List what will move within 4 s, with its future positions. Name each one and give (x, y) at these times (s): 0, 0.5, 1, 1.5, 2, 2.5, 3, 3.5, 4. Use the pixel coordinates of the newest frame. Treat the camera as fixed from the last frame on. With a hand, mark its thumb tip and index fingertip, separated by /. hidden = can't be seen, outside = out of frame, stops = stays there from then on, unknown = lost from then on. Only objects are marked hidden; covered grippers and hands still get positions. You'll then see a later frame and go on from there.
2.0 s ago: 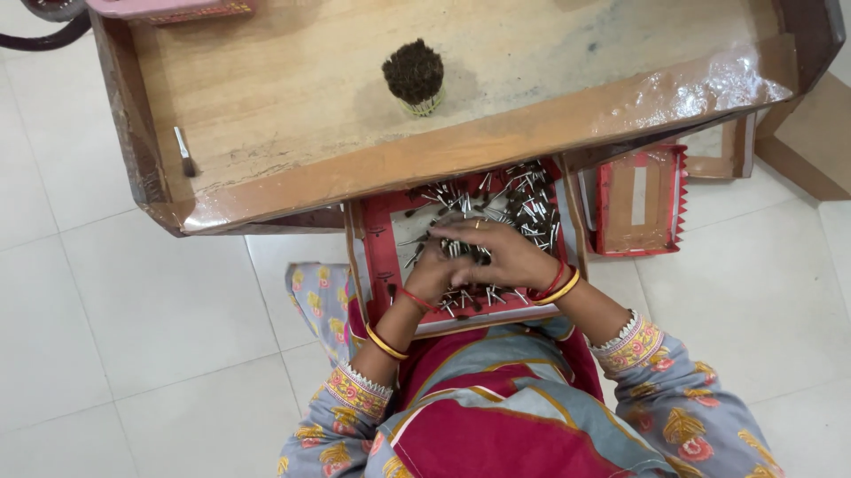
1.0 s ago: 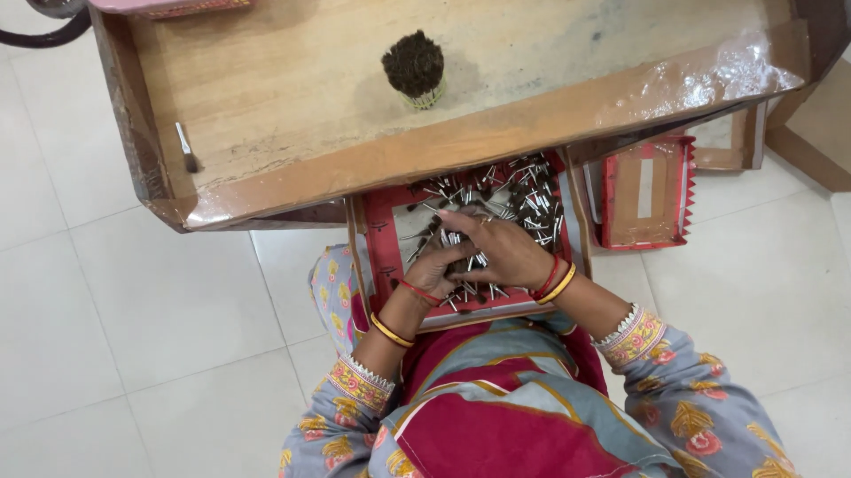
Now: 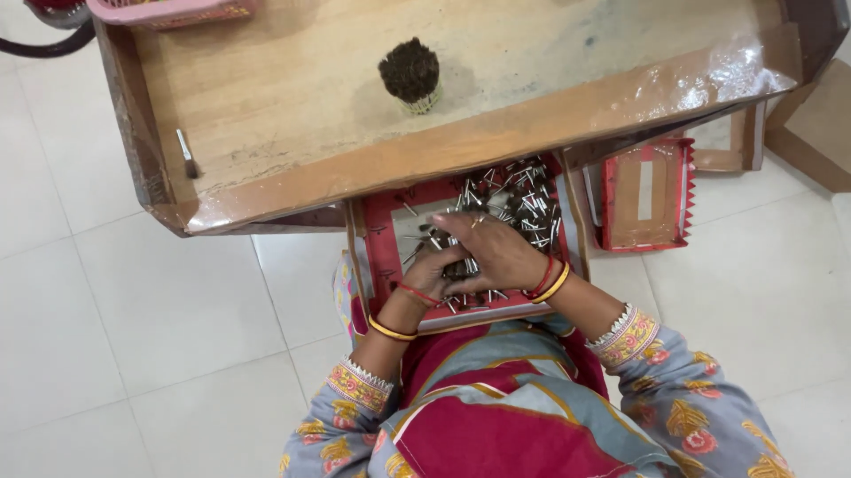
bundle of small brush heads with metal stems: (455, 255) (452, 257) (449, 249) (449, 240) (456, 256) (457, 243) (456, 255) (438, 226) (452, 249)
left hand: (465, 248)/(470, 225) (466, 258)/(469, 215) (471, 252)/(434, 197) (444, 219)/(442, 210) (470, 271)/(466, 235) (468, 265)/(463, 238) (458, 240)/(463, 226) (431, 238)/(443, 217) (465, 227)/(469, 212)
right hand: (447, 293)/(432, 213) (451, 293)/(421, 229) (455, 263)/(436, 253) (465, 266)/(460, 254) (460, 291)/(438, 218) (471, 243)/(460, 214) (446, 286)/(434, 231) (466, 242)/(467, 188) (446, 283)/(429, 202)

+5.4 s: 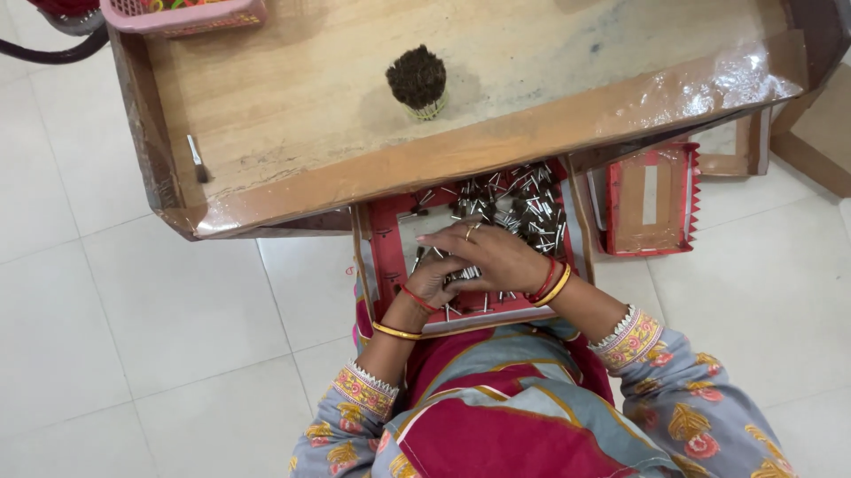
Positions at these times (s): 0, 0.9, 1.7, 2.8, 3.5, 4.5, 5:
left hand: (469, 260)/(470, 225) (477, 259)/(475, 221) (474, 258)/(443, 193) (485, 267)/(458, 204) (468, 242)/(472, 232) (482, 258)/(477, 222) (490, 277)/(464, 212)
right hand: (453, 291)/(422, 238) (456, 289)/(427, 234) (467, 255)/(452, 237) (467, 262)/(458, 250) (474, 282)/(469, 261) (492, 233)/(481, 222) (468, 273)/(454, 244)

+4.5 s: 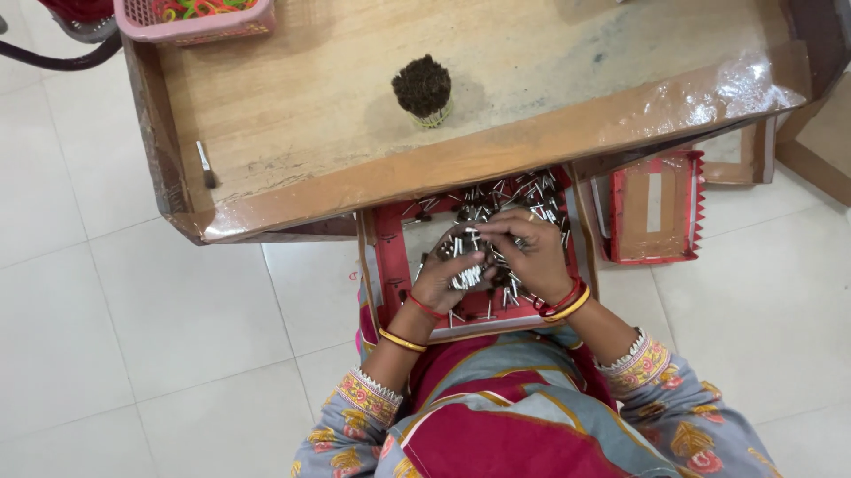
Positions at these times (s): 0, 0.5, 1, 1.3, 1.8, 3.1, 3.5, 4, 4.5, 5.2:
bundle of small brush heads with metal stems: (464, 264) (467, 260) (470, 251) (474, 269) (471, 263) (463, 209) (464, 263) (469, 265) (455, 246) (464, 254)
left hand: (482, 261)/(477, 225) (490, 279)/(464, 215) (489, 271)/(473, 206) (474, 251)/(473, 231) (463, 235)/(474, 222) (466, 217)/(473, 192) (474, 255)/(474, 226) (481, 260)/(482, 217) (478, 254)/(468, 213) (488, 261)/(450, 198)
right hand: (491, 236)/(480, 225) (467, 276)/(454, 247) (490, 263)/(474, 254) (477, 274)/(468, 257) (476, 273)/(469, 253) (492, 239)/(495, 200) (455, 292)/(441, 222) (465, 287)/(433, 232) (481, 247)/(466, 236) (482, 256)/(464, 238)

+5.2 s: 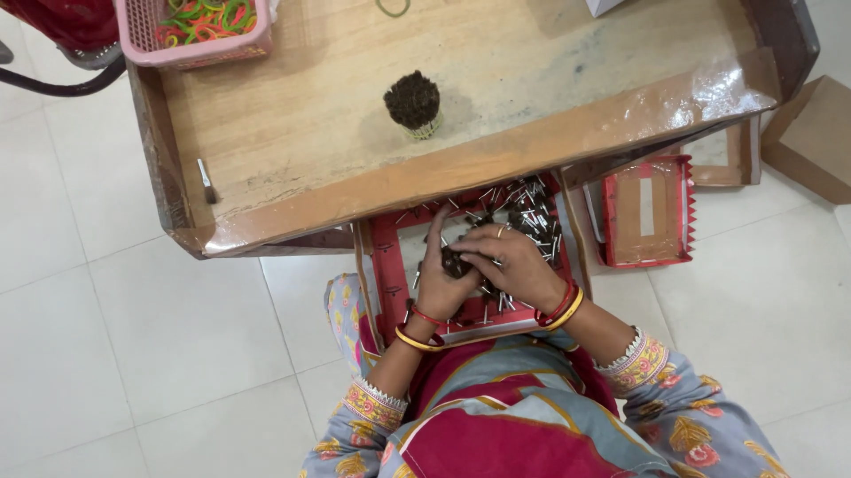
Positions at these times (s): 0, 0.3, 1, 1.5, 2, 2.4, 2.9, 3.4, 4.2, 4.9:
bundle of small brush heads with metal stems: (455, 262) (458, 262) (464, 276) (458, 265) (457, 263) (456, 256) (461, 267) (455, 256) (461, 277) (450, 255)
left hand: (478, 268)/(441, 207) (478, 270)/(431, 208) (480, 275)/(481, 231) (482, 273)/(431, 205) (467, 254)/(463, 232) (478, 269)/(466, 227) (479, 275)/(478, 230) (478, 269)/(458, 214) (470, 272)/(471, 230) (477, 271)/(449, 211)
right hand: (472, 263)/(454, 246) (465, 263)/(452, 241) (456, 303)/(429, 251) (464, 279)/(449, 257) (478, 266)/(472, 261) (471, 270)/(455, 264) (457, 308)/(436, 255) (473, 268)/(455, 265) (463, 298)/(430, 245) (466, 276)/(447, 269)

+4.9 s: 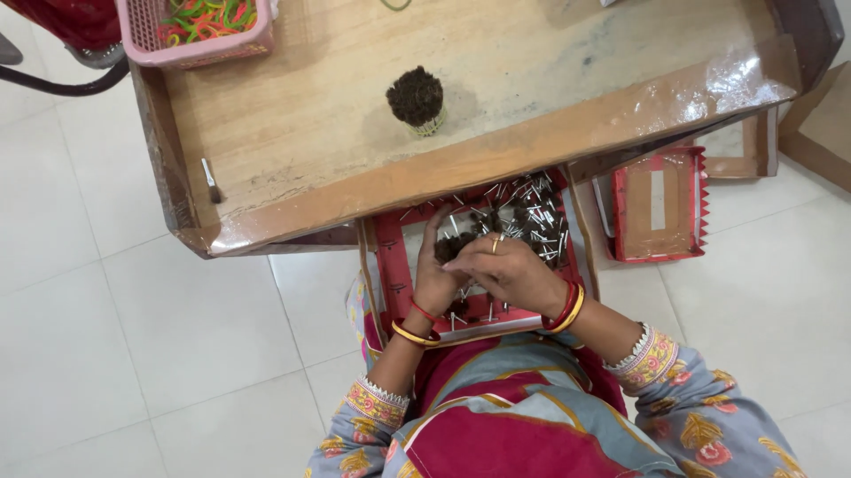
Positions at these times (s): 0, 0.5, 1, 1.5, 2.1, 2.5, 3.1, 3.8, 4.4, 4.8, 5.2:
bundle of small brush heads with metal stems: (453, 251) (455, 249) (448, 252) (460, 264) (455, 255) (455, 251) (477, 227) (496, 249) (502, 251) (516, 271) (483, 293)
yellow-green rubber band: hidden hidden hidden hidden hidden hidden hidden hidden (275, 76) (467, 251) (456, 263)
left hand: (481, 268)/(452, 207) (475, 258)/(470, 236) (460, 245)/(456, 221) (470, 260)/(471, 230) (471, 256)/(477, 226) (472, 259)/(481, 236) (480, 249)/(474, 196) outside (308, 68)/(304, 59) (473, 259)/(470, 247) (459, 263)/(459, 256)
right hand: (469, 273)/(450, 266) (473, 234)/(463, 223) (468, 242)/(458, 231) (460, 302)/(424, 224) (464, 281)/(438, 207) (460, 284)/(427, 217) (461, 225)/(468, 221) (487, 225)/(487, 236) (493, 219)/(490, 233) (509, 235)/(502, 252) (474, 262)/(460, 268)

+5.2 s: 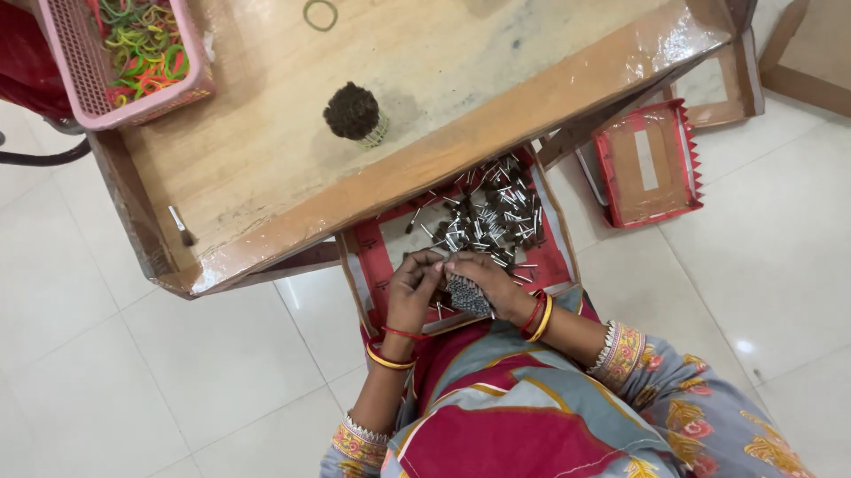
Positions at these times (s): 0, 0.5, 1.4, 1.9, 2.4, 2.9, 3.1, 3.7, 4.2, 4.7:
bundle of small brush heads with metal stems: (467, 292) (474, 272) (480, 267) (387, 98) (427, 105) (416, 107) (419, 107) (420, 107) (414, 118) (421, 154)
yellow-green rubber band: (437, 267) (429, 263) hidden hidden hidden hidden hidden hidden hidden (421, 151)
left hand: (440, 266)/(440, 260) (425, 260)/(422, 239) (509, 290)/(503, 238) (339, 114)/(320, 57) (443, 110)/(434, 83) (429, 127)/(423, 70) (431, 128)/(423, 67) (432, 126)/(428, 72) (433, 127)/(434, 89) (423, 119)/(430, 129)
right hand: (454, 264)/(442, 271) (465, 242)/(459, 252) (470, 252)/(450, 230) (369, 107)/(378, 78) (490, 150)/(479, 130) (455, 114)/(441, 98) (451, 94)/(438, 81) (453, 102)/(453, 76) (456, 196)/(449, 178) (479, 161)/(475, 143)

